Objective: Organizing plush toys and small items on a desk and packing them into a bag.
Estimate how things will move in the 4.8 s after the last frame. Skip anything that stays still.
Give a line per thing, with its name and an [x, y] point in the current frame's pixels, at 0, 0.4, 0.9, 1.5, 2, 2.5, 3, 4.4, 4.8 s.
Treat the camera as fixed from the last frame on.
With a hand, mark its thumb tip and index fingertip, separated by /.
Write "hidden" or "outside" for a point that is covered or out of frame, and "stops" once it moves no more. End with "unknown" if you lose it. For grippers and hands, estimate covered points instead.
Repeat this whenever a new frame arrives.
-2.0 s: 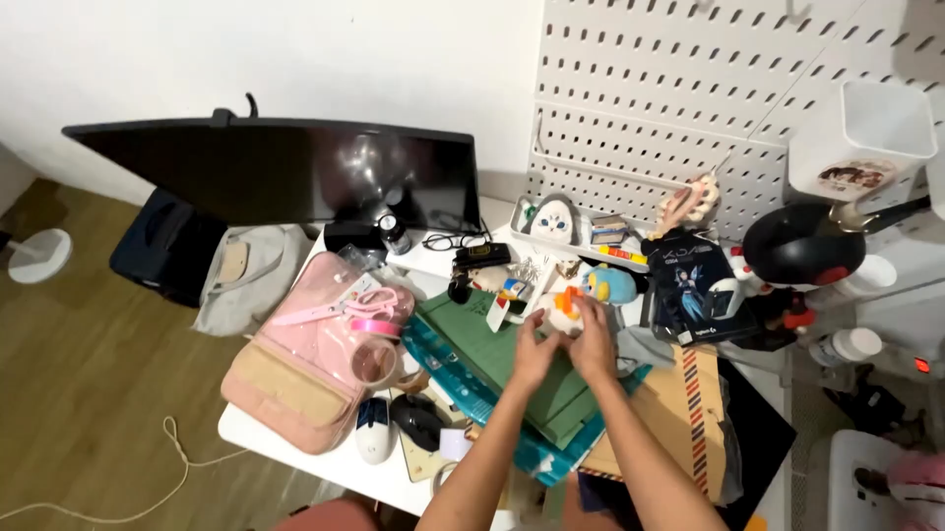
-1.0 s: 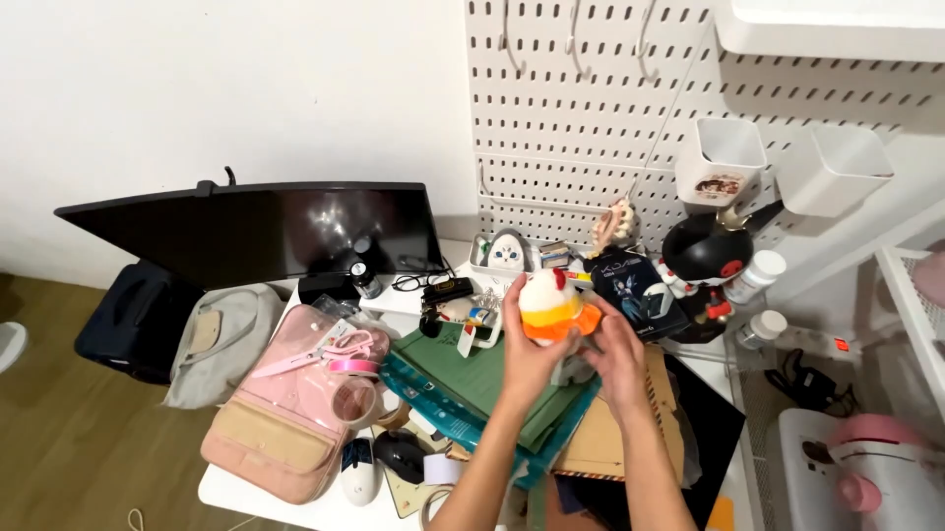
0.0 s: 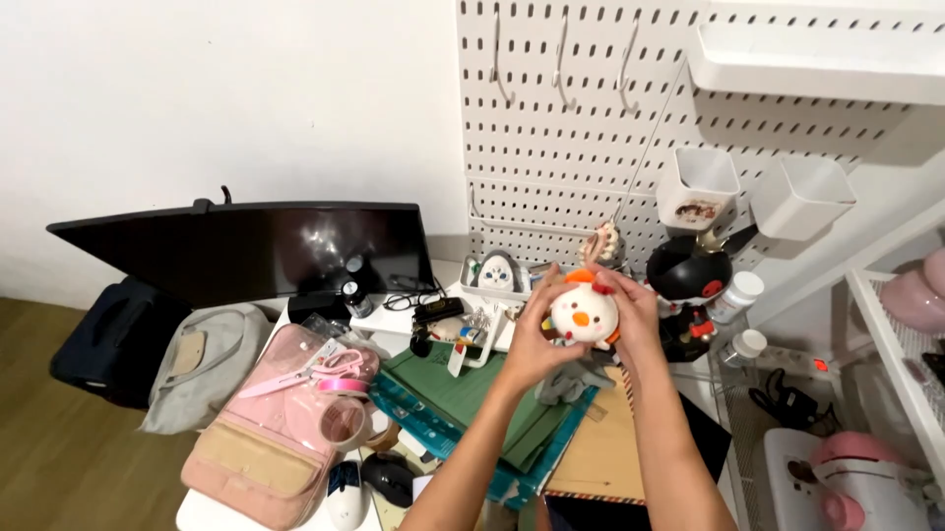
white chicken plush with orange hat: [583, 311] [583, 310] [570, 304] [578, 230] [612, 133] [601, 143] [596, 155] [599, 169] [599, 169]
blue and yellow doll plush keychain: [552, 318] [552, 318] [552, 318] [552, 318] [552, 318] [552, 318] [552, 318] [547, 331] [544, 339]
left hand: [588, 347]/[577, 285] [580, 347]/[586, 297] [573, 337]/[569, 290] [579, 268]/[567, 219] [619, 180]/[598, 121] [606, 182]/[587, 129] [594, 204]/[586, 145] [535, 356]/[531, 335] [541, 351]/[519, 332]
right hand: [604, 276]/[593, 268] [592, 281]/[591, 269] [568, 271]/[568, 275] [607, 169]/[607, 162] [632, 61]/[634, 54] [628, 98]/[630, 89] [627, 146]/[630, 141] [552, 348]/[541, 315] [538, 353]/[550, 321]

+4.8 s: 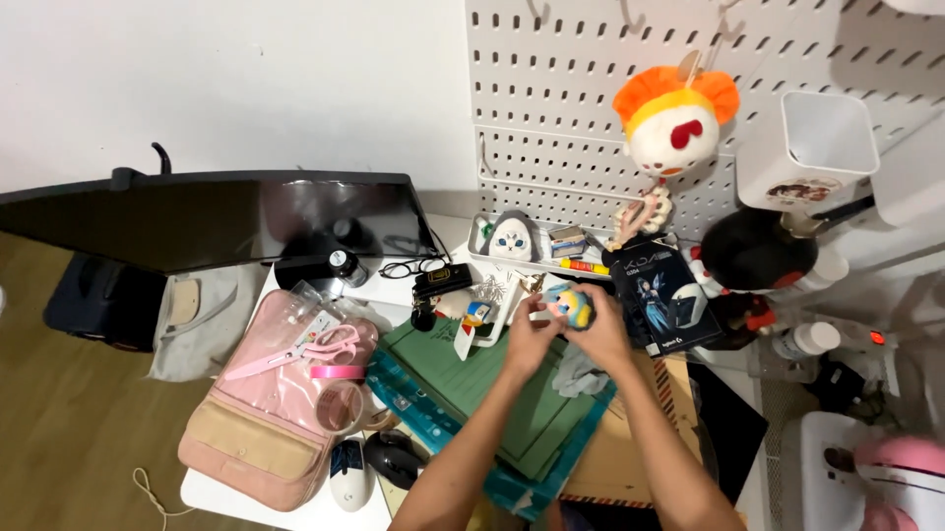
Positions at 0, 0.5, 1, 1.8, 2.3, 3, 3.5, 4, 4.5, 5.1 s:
blue and yellow doll plush keychain: [569, 305] [600, 340] [595, 349] [612, 54] [578, 65] [584, 109] stops
Hello Kitty keychain with black pouch: [446, 294] [446, 294] [446, 294] [446, 294] [446, 294] [446, 294] [446, 294] [448, 313] [474, 314] [537, 363]
left hand: [564, 320]/[540, 295] [619, 356]/[592, 295] [614, 359]/[578, 299] [647, 78]/[598, 16] [605, 88]/[563, 44] [560, 275]/[538, 236] [498, 343]/[479, 313] [459, 334]/[441, 318] [455, 306]/[480, 315] [538, 327]/[536, 297]
right hand: [561, 326]/[578, 289] [616, 322]/[613, 288] [642, 280]/[634, 275] outside outside [579, 259]/[579, 240] [535, 328]/[534, 313] [482, 336]/[470, 306] [500, 316]/[493, 304] [592, 324]/[590, 314]

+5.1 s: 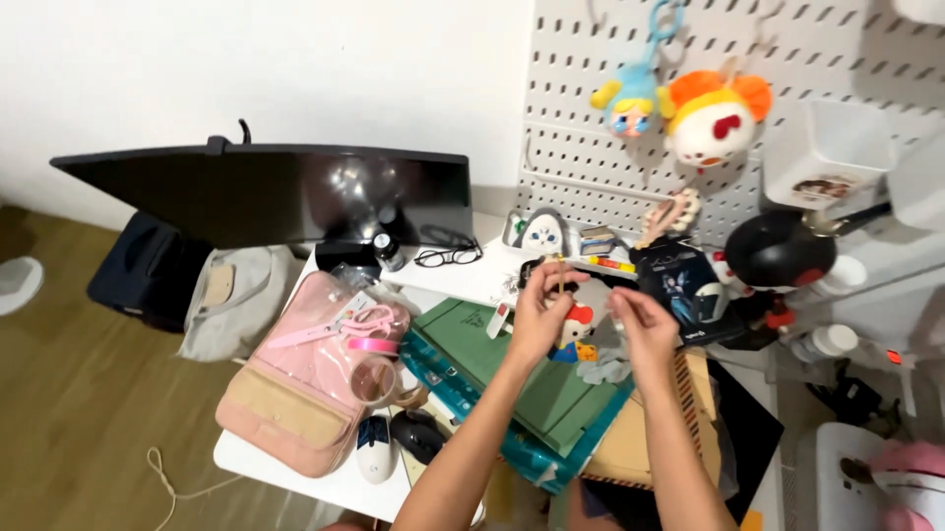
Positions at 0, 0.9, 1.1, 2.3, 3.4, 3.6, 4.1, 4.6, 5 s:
Hello Kitty keychain with black pouch: [570, 324] [613, 291] [620, 260] [570, 176] [555, 59] [559, 68] [561, 62] [553, 85] [553, 85]
left hand: [569, 296]/[569, 270] [614, 257]/[617, 231] [595, 210]/[598, 200] [581, 111]/[563, 69] outside outside/[560, 7] [571, 117]/[560, 61] [535, 293]/[545, 258] [555, 317]/[564, 286]
right hand: [618, 300]/[616, 291] [622, 248]/[619, 242] [628, 212]/[624, 211] [602, 108]/[604, 95] outside [583, 3]/outside [575, 116]/[595, 65] [622, 296]/[623, 279] [630, 334]/[628, 318]

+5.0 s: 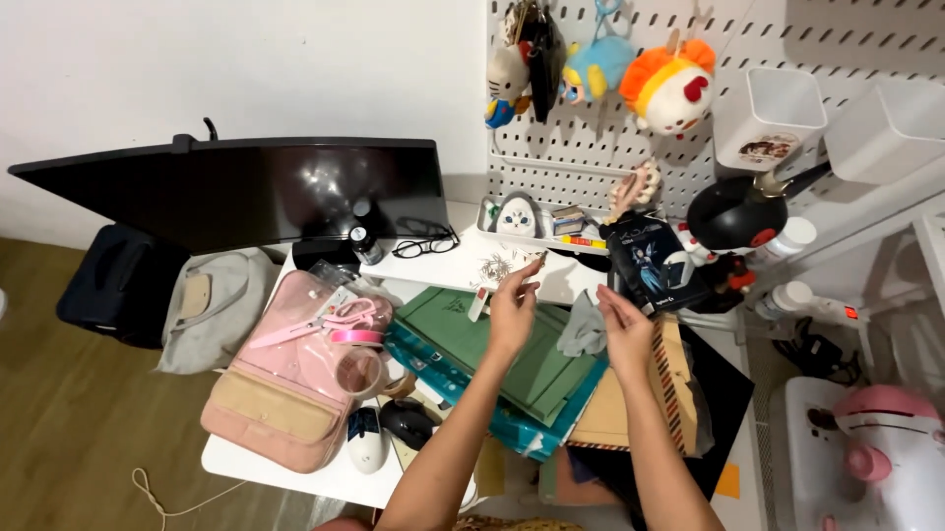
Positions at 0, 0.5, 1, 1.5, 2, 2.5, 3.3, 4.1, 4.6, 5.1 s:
black sunglasses: [594, 261] [594, 261] [576, 265] [561, 275] [547, 282] [558, 261] [618, 208] [615, 231] [609, 250] [610, 184]
grey cleaning cloth: [583, 327] [583, 327] [583, 327] [583, 327] [566, 297] [605, 260] [682, 203] [716, 227] [687, 256] [629, 264]
left hand: [530, 292]/[536, 261] [533, 294]/[535, 272] [551, 291]/[556, 270] [549, 293]/[544, 275] [556, 299]/[554, 296] [565, 287]/[552, 278] [616, 239]/[612, 200] [617, 253]/[601, 204] [628, 263]/[574, 182] [574, 220]/[591, 202]
right hand: [603, 303]/[601, 288] [582, 298]/[588, 283] [567, 292]/[580, 262] [556, 287]/[573, 277] [559, 312]/[575, 295] [609, 279]/[619, 278] [665, 189]/[677, 171] [663, 231]/[659, 192] [648, 247]/[647, 218] [593, 294]/[591, 274]

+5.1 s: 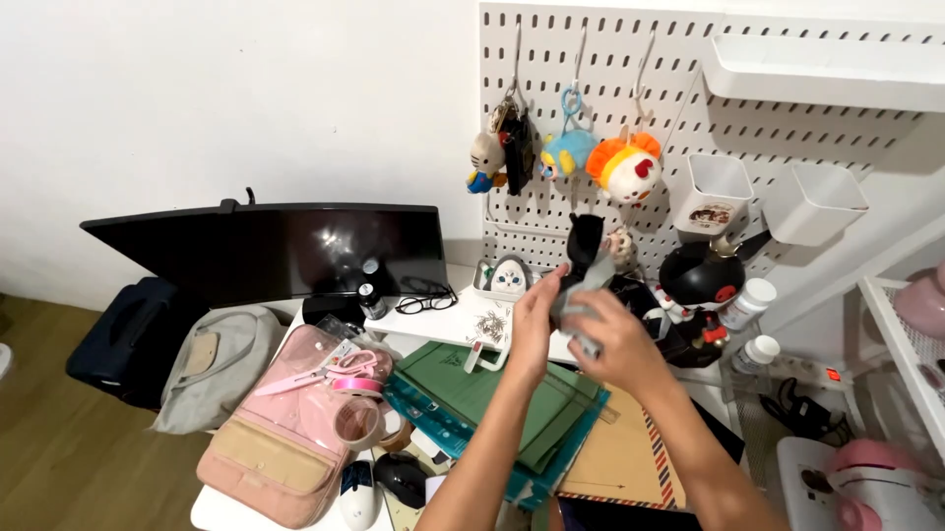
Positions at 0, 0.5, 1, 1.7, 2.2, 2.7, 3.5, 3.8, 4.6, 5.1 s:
black sunglasses: [582, 254] [580, 275] [566, 297] [551, 292] [536, 298] [526, 300] [550, 291] [567, 300] [525, 282] [545, 267]
grey cleaning cloth: [585, 299] [604, 328] [603, 324] [640, 304] [626, 316] [582, 338] [576, 309] [652, 289] [591, 316] [618, 311]
left hand: [554, 282]/[568, 269] [576, 295]/[575, 293] [564, 309]/[568, 307] [538, 306]/[535, 311] [533, 309]/[538, 308] [520, 300]/[527, 302] [539, 325]/[540, 318] [553, 327]/[553, 322] [539, 304]/[548, 297] [560, 292]/[571, 279]
right hand: [572, 343]/[569, 325] [577, 316]/[575, 307] [574, 320]/[583, 310] [613, 304]/[620, 291] [604, 296]/[616, 289] [583, 304]/[586, 313] [575, 335]/[569, 309] [620, 315]/[612, 285] [562, 319]/[566, 300] [593, 317]/[587, 296]

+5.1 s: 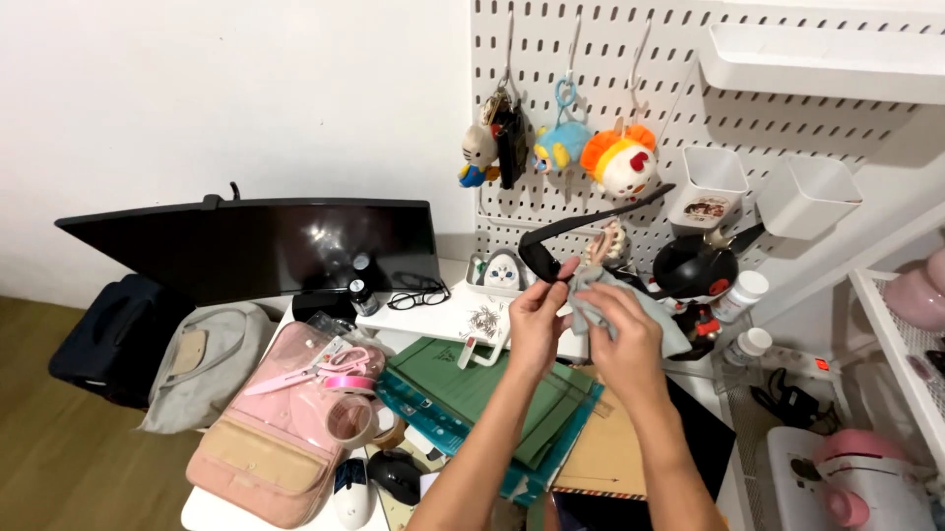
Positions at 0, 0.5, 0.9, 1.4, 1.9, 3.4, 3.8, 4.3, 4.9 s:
black sunglasses: [546, 260] [535, 285] [570, 323] [566, 331] [582, 322] [576, 275] [521, 276] [526, 290] [568, 285]
grey cleaning cloth: [620, 304] [696, 349] [591, 292] [577, 282] [650, 277] [569, 330] [647, 312] [563, 367] [572, 360]
left hand: [561, 285]/[572, 272] [525, 279]/[543, 288] [563, 296]/[573, 313] [559, 305]/[572, 318] [573, 315]/[583, 336] [562, 295]/[562, 284] [517, 282]/[517, 273] [523, 293]/[534, 293] [588, 309]/[598, 289]
right hand: [595, 311]/[589, 290] [692, 361]/[698, 342] [597, 306]/[603, 283] [573, 317]/[559, 289] [645, 298]/[641, 259] [569, 336]/[567, 310] [700, 296]/[688, 291] [561, 338]/[560, 330] [601, 316]/[586, 322]

